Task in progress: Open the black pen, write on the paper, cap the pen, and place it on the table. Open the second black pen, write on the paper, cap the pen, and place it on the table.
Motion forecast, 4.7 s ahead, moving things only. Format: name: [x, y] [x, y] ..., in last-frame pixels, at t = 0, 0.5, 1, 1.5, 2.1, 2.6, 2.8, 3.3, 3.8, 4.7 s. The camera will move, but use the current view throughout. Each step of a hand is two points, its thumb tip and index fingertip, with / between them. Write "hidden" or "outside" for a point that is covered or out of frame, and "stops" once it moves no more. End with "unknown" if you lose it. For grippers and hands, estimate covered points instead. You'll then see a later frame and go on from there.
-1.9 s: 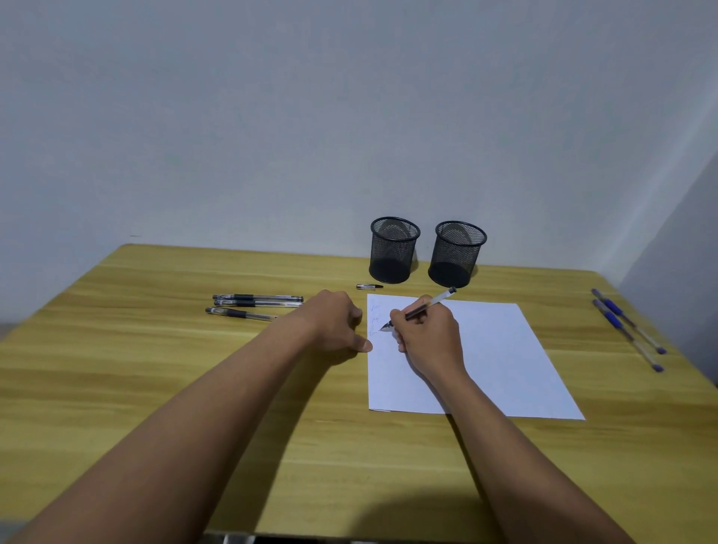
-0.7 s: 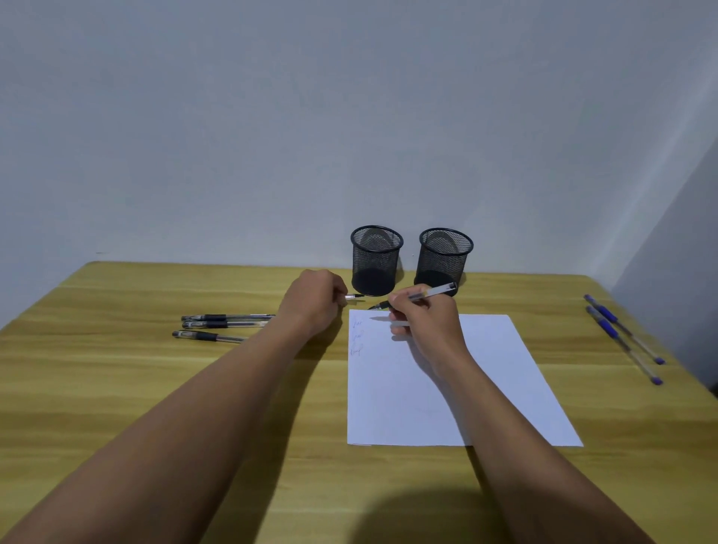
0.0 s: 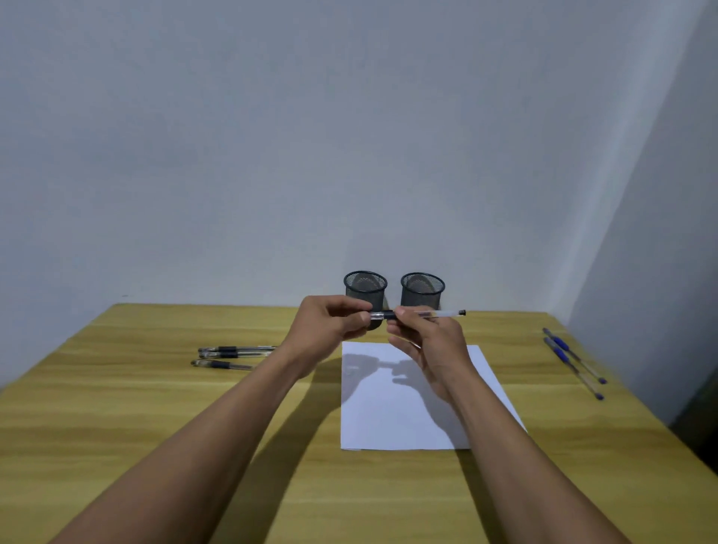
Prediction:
black gel pen: [417, 314] [420, 312] [444, 326] [564, 361] [568, 370] [564, 373] stops
black gel pen: [232, 366] [232, 366] [232, 366] [232, 366] [232, 366] [232, 366] [232, 366] [232, 366] [238, 377] [387, 332]
clear pen cap with black clip: [376, 315] [380, 317] [424, 318] [550, 340] [560, 350] [561, 356] [562, 359] hidden hidden hidden
left hand: [366, 318]/[369, 310] [367, 320]/[372, 309] [408, 318]/[417, 311] [526, 356]/[513, 336] [549, 384]/[523, 363] [468, 359]/[456, 334] [394, 360]/[382, 337] [229, 370]/[235, 363] [225, 373]/[232, 367] [348, 342]/[347, 333]
right hand: [396, 310]/[393, 313] [393, 311]/[392, 314] [467, 338]/[467, 335] [591, 377]/[578, 377] [581, 373]/[587, 369] [511, 351]/[511, 343] [431, 346]/[433, 338] [276, 371]/[276, 360] [272, 370]/[270, 373] [372, 330]/[369, 333]

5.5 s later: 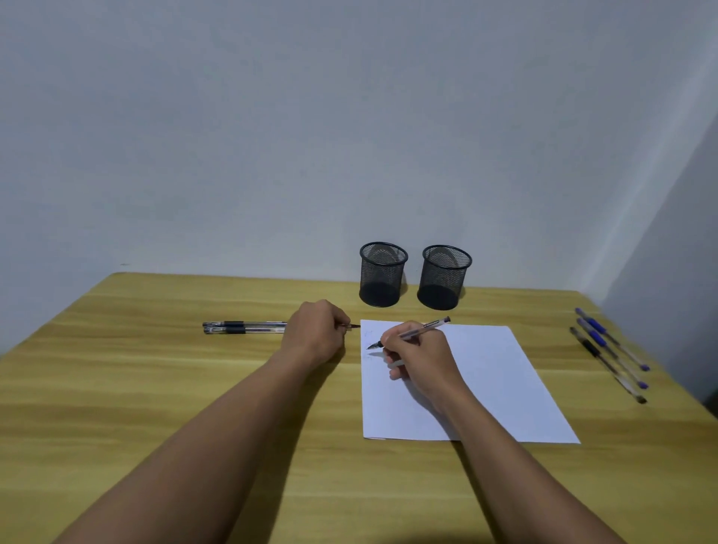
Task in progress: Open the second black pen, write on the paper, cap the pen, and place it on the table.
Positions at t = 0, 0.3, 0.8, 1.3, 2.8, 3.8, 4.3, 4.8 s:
black gel pen: [409, 333] [414, 339] [410, 348] [413, 352] [429, 321] [477, 303] [577, 326] [650, 378]
clear pen cap with black clip: [350, 325] [345, 327] [345, 327] [345, 327] [354, 325] [415, 301] [516, 305] [593, 351]
left hand: [341, 325]/[348, 320] [360, 352]/[353, 344] [371, 385]/[357, 351] [371, 385]/[357, 352] [344, 322]/[351, 322] [406, 302]/[409, 299] [507, 302]/[513, 298] [582, 370]/[555, 339]
right hand: [387, 339]/[383, 345] [390, 343]/[388, 350] [385, 349]/[391, 359] [387, 352]/[393, 362] [408, 321]/[406, 324] [449, 301]/[445, 299] [578, 336]/[573, 334] [638, 388]/[629, 388]

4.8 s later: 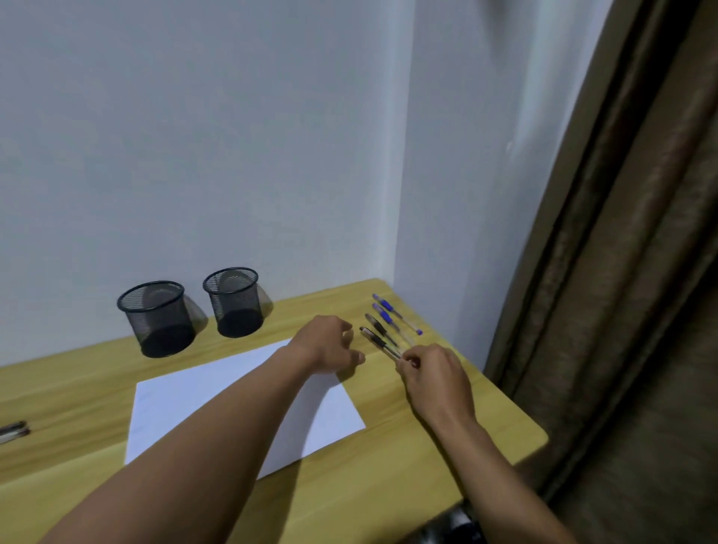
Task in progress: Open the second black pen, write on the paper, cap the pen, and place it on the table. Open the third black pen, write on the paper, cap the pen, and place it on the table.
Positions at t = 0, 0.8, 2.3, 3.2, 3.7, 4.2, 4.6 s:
black gel pen: [9, 436] [9, 436] [25, 420] [185, 346] [204, 341] [226, 364] [222, 383]
clear pen cap with black clip: hidden hidden outside [63, 390] [77, 390] [101, 421] [87, 435]
left hand: [365, 354]/[348, 331] [286, 347]/[275, 315] outside [52, 398]/[62, 385] [45, 394]/[61, 393] [90, 426]/[98, 418] [102, 475]/[104, 446]
right hand: [403, 355]/[401, 356] [323, 334]/[332, 316] outside [87, 374]/[81, 381] [122, 360]/[121, 370] [151, 388]/[147, 394] [134, 423]/[145, 432]

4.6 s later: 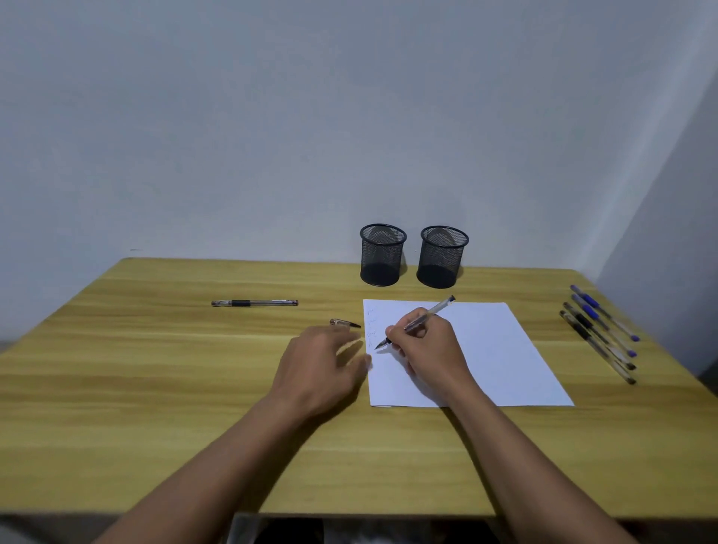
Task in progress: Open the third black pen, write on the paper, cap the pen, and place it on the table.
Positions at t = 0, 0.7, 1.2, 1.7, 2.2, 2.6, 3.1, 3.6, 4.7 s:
black gel pen: [415, 323] [408, 337] [415, 334] [418, 333] [414, 325] [424, 307] [455, 282] [443, 275] [563, 303]
clear pen cap with black clip: [344, 323] [344, 323] [344, 323] [344, 323] [344, 323] [355, 310] [383, 288] [398, 279] [538, 278]
left hand: [366, 355]/[359, 336] [371, 373]/[358, 343] [372, 374]/[357, 343] [371, 376]/[357, 344] [348, 337]/[349, 340] [348, 316]/[350, 314] [375, 296]/[376, 287] [383, 281]/[388, 273] [512, 287]/[500, 270]
right hand: [388, 327]/[393, 336] [381, 341]/[388, 349] [390, 338]/[398, 348] [395, 340]/[399, 349] [386, 326]/[391, 338] [405, 303]/[400, 310] [430, 280]/[430, 281] [414, 275]/[418, 276] [601, 332]/[587, 340]

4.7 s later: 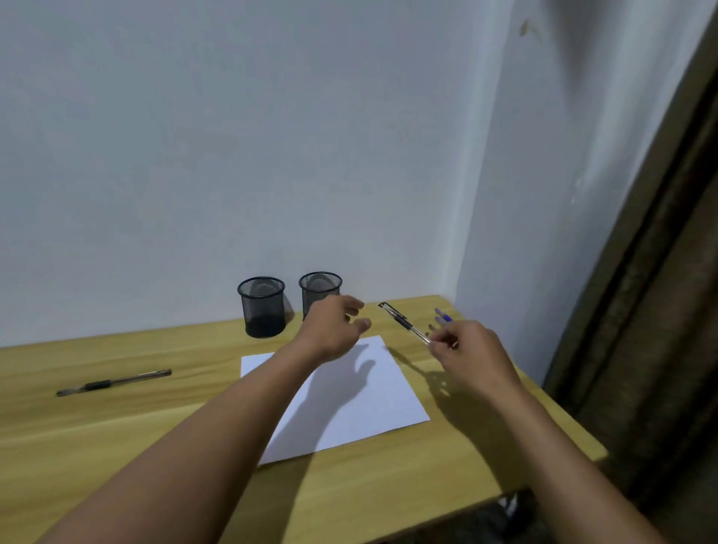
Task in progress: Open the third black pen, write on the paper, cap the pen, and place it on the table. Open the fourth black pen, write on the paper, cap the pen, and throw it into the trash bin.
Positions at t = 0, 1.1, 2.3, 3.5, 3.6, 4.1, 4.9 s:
black gel pen: [409, 326] [463, 377] stops
black gel pen: [114, 382] [114, 382] [130, 372] [285, 353] [284, 360] [293, 374] [293, 396]
clear pen cap with black clip: hidden hidden [90, 376] [214, 366] [216, 374] [216, 383] [216, 383]
left hand: [369, 320]/[362, 306] [405, 343]/[400, 324] [91, 381]/[104, 374] [206, 369]/[214, 362] [216, 374]/[220, 369] [227, 405]/[223, 384] [246, 448]/[238, 408]
right hand: [439, 346]/[430, 355] [443, 352]/[448, 342] [170, 361]/[167, 366] [256, 359]/[252, 365] [257, 363]/[253, 367] [268, 385]/[268, 396] [263, 407]/[269, 417]

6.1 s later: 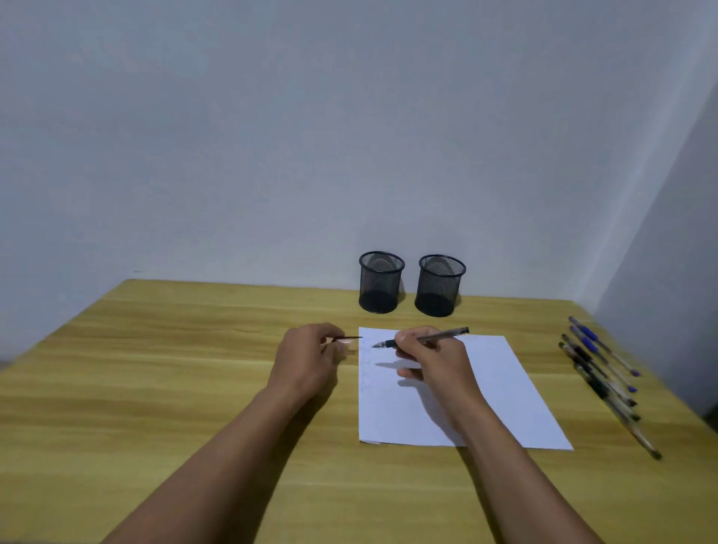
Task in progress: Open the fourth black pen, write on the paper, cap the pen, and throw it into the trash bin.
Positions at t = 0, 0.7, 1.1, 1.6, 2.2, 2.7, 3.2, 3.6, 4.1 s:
black gel pen: [421, 339] [437, 315] [432, 312] [425, 316] [595, 348] outside outside outside hidden
clear pen cap with black clip: [346, 338] [391, 314] [387, 311] [394, 311] [551, 326] outside outside outside hidden
left hand: [341, 342]/[344, 337] [383, 320]/[384, 310] [376, 314]/[378, 304] [384, 309]/[389, 300] [526, 331]/[516, 322] outside outside outside outside
right hand: [399, 334]/[395, 340] [410, 313]/[410, 315] [415, 305]/[407, 308] [432, 318]/[427, 316] [605, 352]/[593, 348] outside outside outside outside

